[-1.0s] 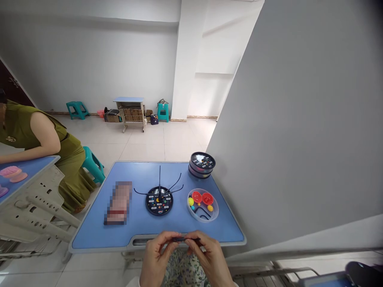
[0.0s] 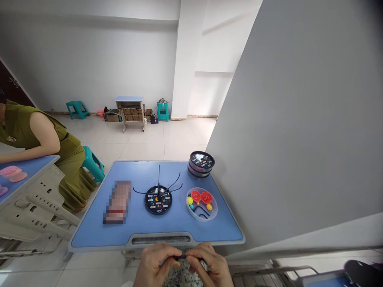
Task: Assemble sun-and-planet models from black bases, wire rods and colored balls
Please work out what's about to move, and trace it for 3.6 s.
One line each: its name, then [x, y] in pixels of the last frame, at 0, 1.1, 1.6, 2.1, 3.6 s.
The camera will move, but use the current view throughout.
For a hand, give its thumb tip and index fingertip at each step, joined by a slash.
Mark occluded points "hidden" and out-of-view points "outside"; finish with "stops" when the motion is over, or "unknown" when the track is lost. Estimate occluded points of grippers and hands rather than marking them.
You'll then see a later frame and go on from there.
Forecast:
short bent black rod with connector: [183, 257] [162, 185] [163, 183] [161, 181] [155, 184]
left hand: [178, 254]/[184, 254] [160, 188]/[159, 187] [160, 188]/[161, 189] [160, 188]/[160, 190] [161, 191]/[160, 194]
right hand: [187, 251]/[185, 258] [173, 217]/[168, 203] [168, 201]/[160, 187] [168, 198]/[159, 184] [195, 200]/[191, 200]

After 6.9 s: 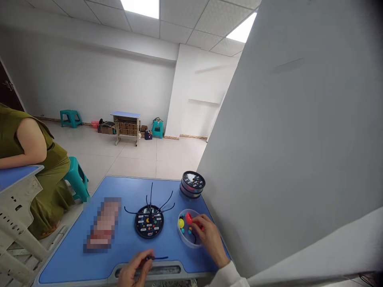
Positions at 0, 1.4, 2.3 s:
right hand: [193, 219]/[190, 224] [155, 214]/[150, 209] [154, 212]/[149, 208]

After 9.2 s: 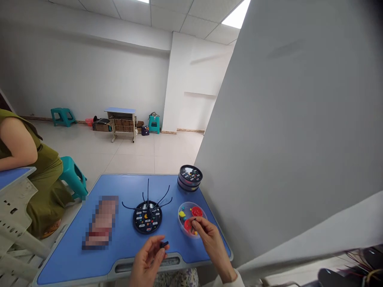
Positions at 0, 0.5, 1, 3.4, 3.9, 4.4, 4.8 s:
small black connector: [164, 244] [162, 266] [165, 269] hidden hidden [167, 284] [157, 259]
short black wire rod: [193, 222] [173, 258] [173, 262] outside outside [172, 286] [163, 259]
left hand: [163, 246]/[165, 241] [164, 267]/[165, 262] [168, 270]/[169, 266] unknown
right hand: [192, 218]/[188, 220] [176, 255]/[177, 253] [174, 261]/[175, 260] [177, 286]/[176, 284] unknown

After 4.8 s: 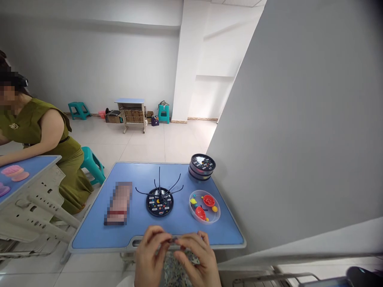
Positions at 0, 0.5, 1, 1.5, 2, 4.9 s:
small black connector: [171, 239] [159, 190] [158, 192] [159, 193] hidden hidden
short black wire rod: [176, 240] [165, 191] [162, 191] [163, 193] hidden hidden
left hand: [167, 238]/[170, 236] [157, 190]/[158, 190] [158, 191]/[160, 192] [157, 193]/[159, 195] [159, 194]/[159, 191] unknown
right hand: [177, 244]/[176, 244] [176, 190]/[169, 189] [162, 189]/[157, 190] [162, 192]/[158, 192] [188, 185]/[181, 184] [199, 201]/[198, 204]

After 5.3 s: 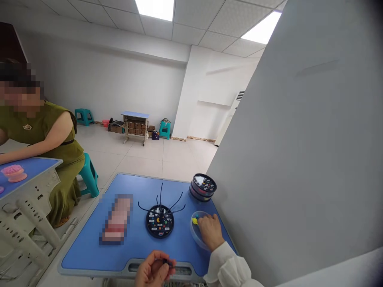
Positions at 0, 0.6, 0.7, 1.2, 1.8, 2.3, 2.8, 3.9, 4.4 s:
small black connector: hidden [174, 262] [176, 264] [182, 271] [179, 265] [178, 266] [179, 274] [184, 285] [180, 280]
tiny bent black wire rod: hidden [193, 249] [193, 258] [195, 264] [191, 264] [190, 263] [193, 270] [192, 282] [188, 276]
right hand: [203, 223]/[198, 227] [195, 245]/[193, 243] [193, 255]/[191, 254] [194, 264]/[190, 265] [195, 261]/[190, 262] [196, 267]/[191, 265] [194, 267]/[193, 266] [190, 276]/outside [190, 270]/[185, 268]

